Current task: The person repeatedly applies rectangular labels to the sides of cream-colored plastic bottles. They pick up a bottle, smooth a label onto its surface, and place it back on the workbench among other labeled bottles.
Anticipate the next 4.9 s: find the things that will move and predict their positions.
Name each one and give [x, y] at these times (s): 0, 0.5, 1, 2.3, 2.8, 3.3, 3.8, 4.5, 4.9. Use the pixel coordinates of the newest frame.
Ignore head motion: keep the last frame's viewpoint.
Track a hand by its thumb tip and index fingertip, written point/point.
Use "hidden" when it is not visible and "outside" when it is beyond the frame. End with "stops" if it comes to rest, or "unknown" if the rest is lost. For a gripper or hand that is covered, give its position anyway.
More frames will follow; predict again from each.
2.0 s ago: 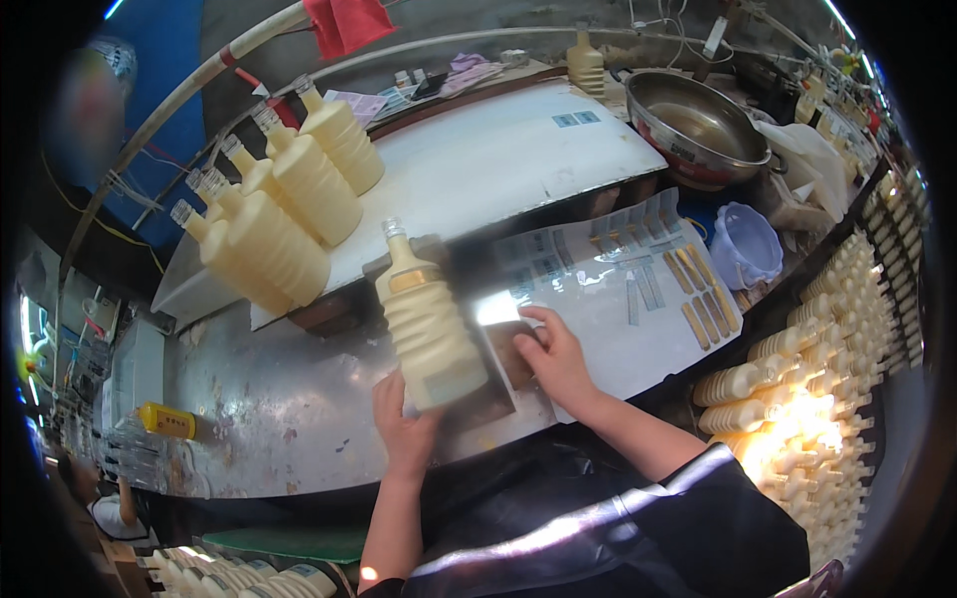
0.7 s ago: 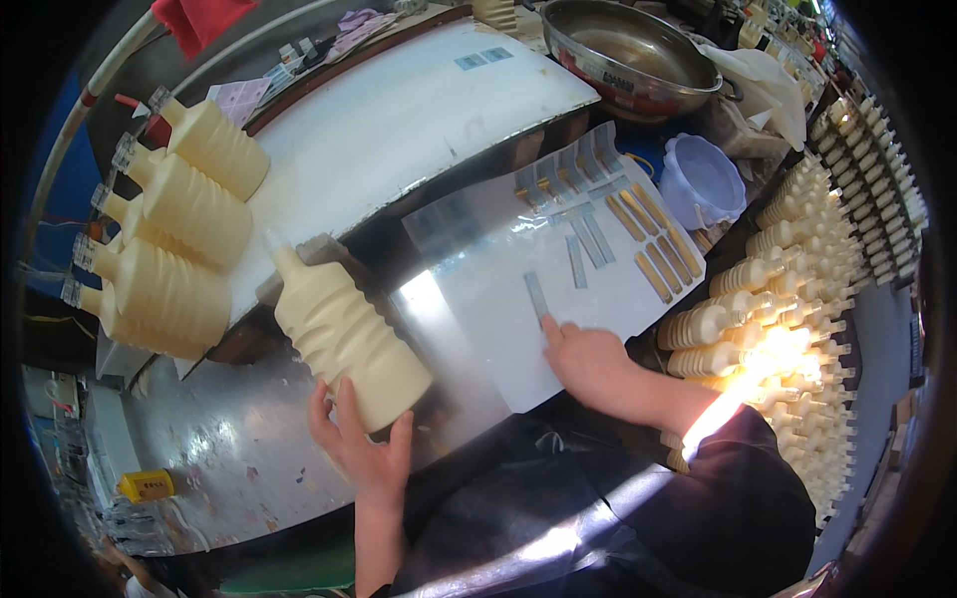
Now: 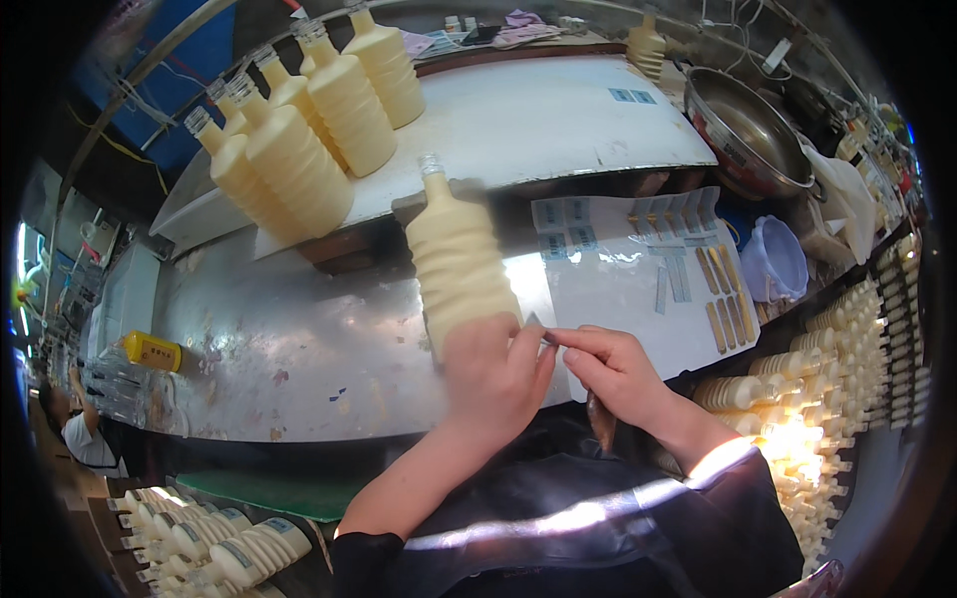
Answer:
flat brown scraper: [601, 419] [532, 323] [522, 286] [524, 291] [527, 285] [532, 279] [529, 286] [527, 284] [514, 293]
narrow blue-grey strip label: [541, 333] [457, 262] [447, 239] [452, 243] [452, 243] [461, 236] [464, 238] [449, 244] [446, 244]
left hand: [540, 350]/[539, 330] [431, 259]/[437, 254] [421, 242]/[424, 248] [414, 239]/[419, 229] [409, 245]/[419, 232] [413, 251]/[423, 237] [426, 236]/[424, 234] [412, 245]/[411, 232] [420, 242]/[413, 231]
right hand: [566, 354]/[546, 332] [484, 271]/[482, 269] [468, 235]/[477, 239] [474, 228]/[485, 225] [481, 225]/[488, 220] [485, 220]/[485, 216] [487, 223]/[487, 218] [484, 220]/[469, 218] [469, 227]/[465, 222]

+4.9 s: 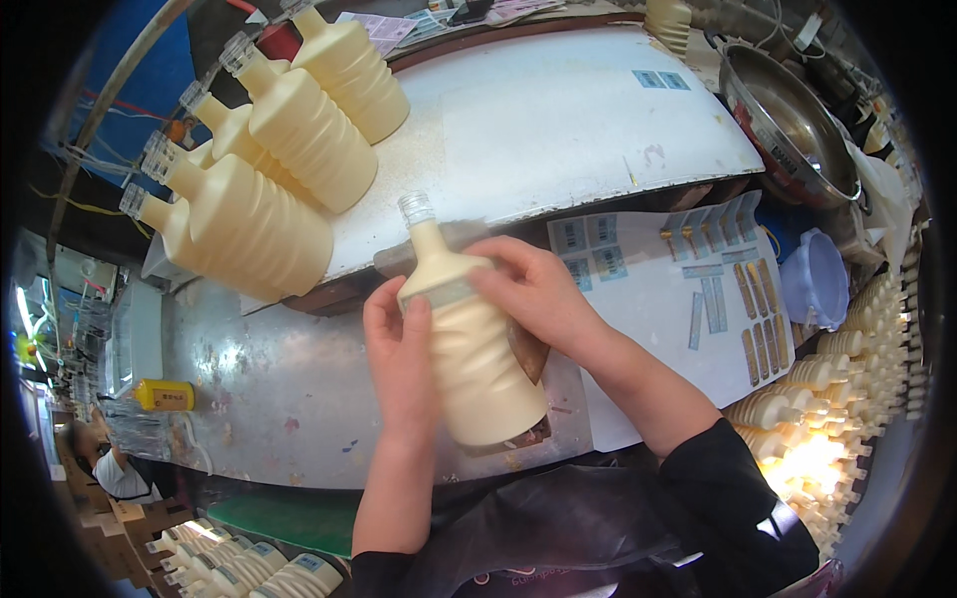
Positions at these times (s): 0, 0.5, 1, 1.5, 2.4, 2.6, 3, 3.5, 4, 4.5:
flat brown scraper: [529, 350] [526, 354] [538, 361] [520, 358] [531, 343] [544, 367] [552, 373] [555, 341] [543, 332] [543, 330]
left hand: [413, 298]/[406, 279] [418, 297]/[410, 273] [427, 325]/[390, 287] [390, 298]/[399, 279] [399, 297]/[401, 279] [408, 317]/[393, 287] [474, 340]/[420, 290] [425, 312]/[411, 287] [417, 287]/[417, 276] [410, 286]/[419, 278]
right hand: [471, 276]/[467, 261] [466, 280]/[468, 262] [494, 283]/[477, 264] [468, 278]/[484, 264] [487, 255]/[478, 253] [512, 278]/[492, 263] [519, 299]/[497, 264] [513, 262]/[501, 254] [481, 255]/[487, 262] [484, 255]/[489, 261]

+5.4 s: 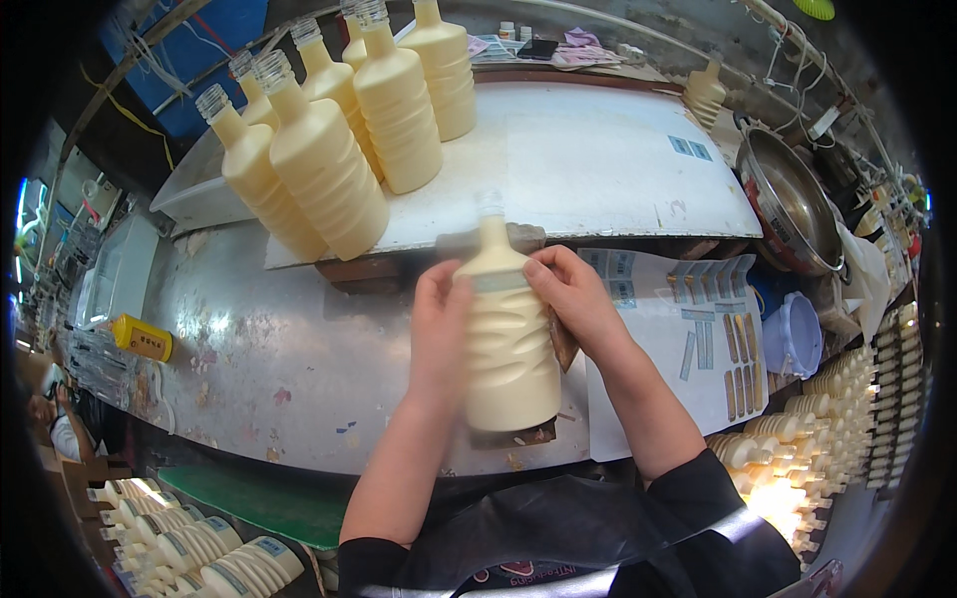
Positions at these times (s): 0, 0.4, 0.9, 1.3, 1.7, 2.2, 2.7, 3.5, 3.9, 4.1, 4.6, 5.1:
flat brown scraper: [564, 341] [558, 249] [551, 244] [558, 238] [553, 237] [497, 225] [539, 239] [557, 344] [559, 342] [559, 339] [517, 258] [511, 303]
left hand: [447, 273]/[458, 264] [430, 266]/[464, 265] [455, 278]/[459, 271] [467, 280]/[456, 263] [463, 279]/[467, 268] [439, 270]/[475, 259] [483, 277]/[471, 272] [474, 269]/[458, 267] [453, 270]/[463, 270] [449, 270]/[464, 268] [524, 345]/[458, 277] [518, 349]/[457, 292]
right hand: [525, 265]/[526, 270] [566, 222]/[560, 213] [556, 236]/[568, 208] [562, 230]/[572, 202] [559, 229]/[566, 202] [496, 241]/[501, 200] [553, 241]/[549, 203] [519, 270]/[518, 264] [527, 268]/[518, 267] [532, 267]/[518, 268] [529, 262]/[538, 230] [530, 325]/[522, 304]

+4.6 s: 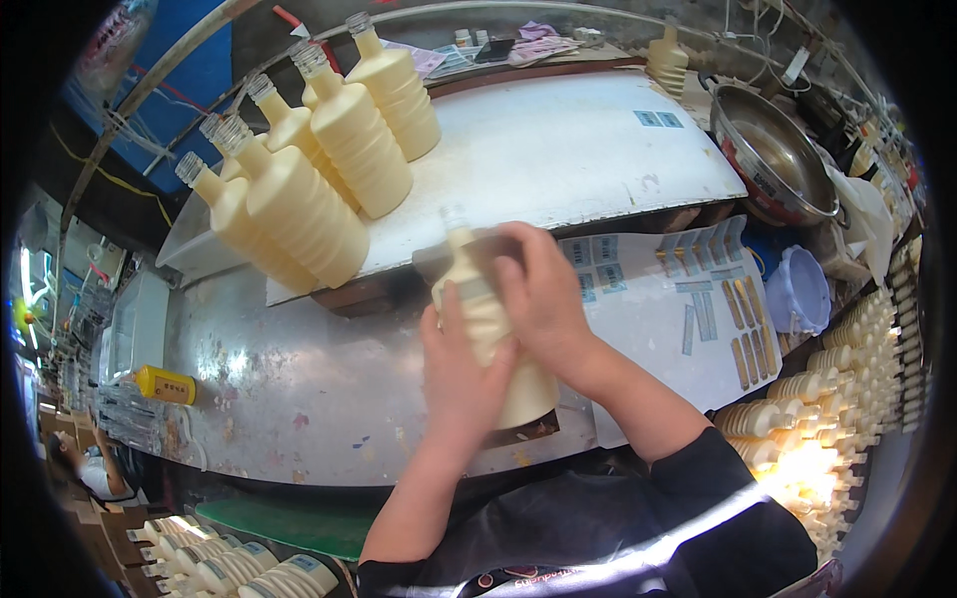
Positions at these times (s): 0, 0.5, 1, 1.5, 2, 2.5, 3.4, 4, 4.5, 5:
flat brown scraper: [490, 262] [486, 306] [417, 313] [469, 240] [527, 232] [591, 222] [671, 212] [670, 216] [666, 268] [653, 287]
blue rectangular label: [648, 118] [648, 118] [648, 118] [648, 118] [648, 118] [648, 118] [648, 118] [637, 149] [638, 192] [626, 226]
left hand: [513, 343]/[441, 288] [509, 348]/[446, 302] [511, 345]/[473, 313] [523, 349]/[435, 293] [516, 351]/[432, 298] [522, 350]/[464, 304] [503, 360]/[428, 299] [504, 366]/[426, 304] [479, 363]/[433, 323] [499, 404]/[468, 373]
right hand: [503, 263]/[507, 231] [510, 324]/[496, 305] [433, 326]/[435, 325] [486, 237]/[477, 205] [534, 227]/[535, 195] [418, 258]/[414, 251] [663, 166]/[660, 175] [658, 169]/[653, 171] [662, 225]/[649, 204] [636, 231]/[632, 229]

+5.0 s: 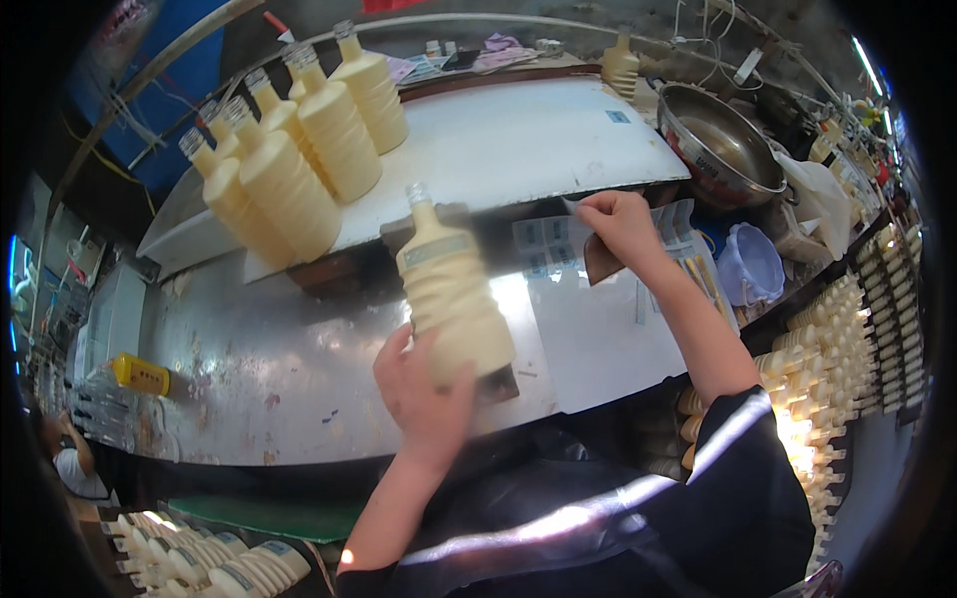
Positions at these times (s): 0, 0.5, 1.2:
flat brown scraper: [601, 260] [569, 421] [523, 404]
blue rectangular label: [573, 206] [492, 361] [472, 359]
left hand: [459, 365]/[428, 330] [469, 383]/[468, 382] [447, 347]/[430, 339]
right hand: [582, 210]/[578, 210] [520, 364]/[498, 337] [490, 346]/[494, 341]

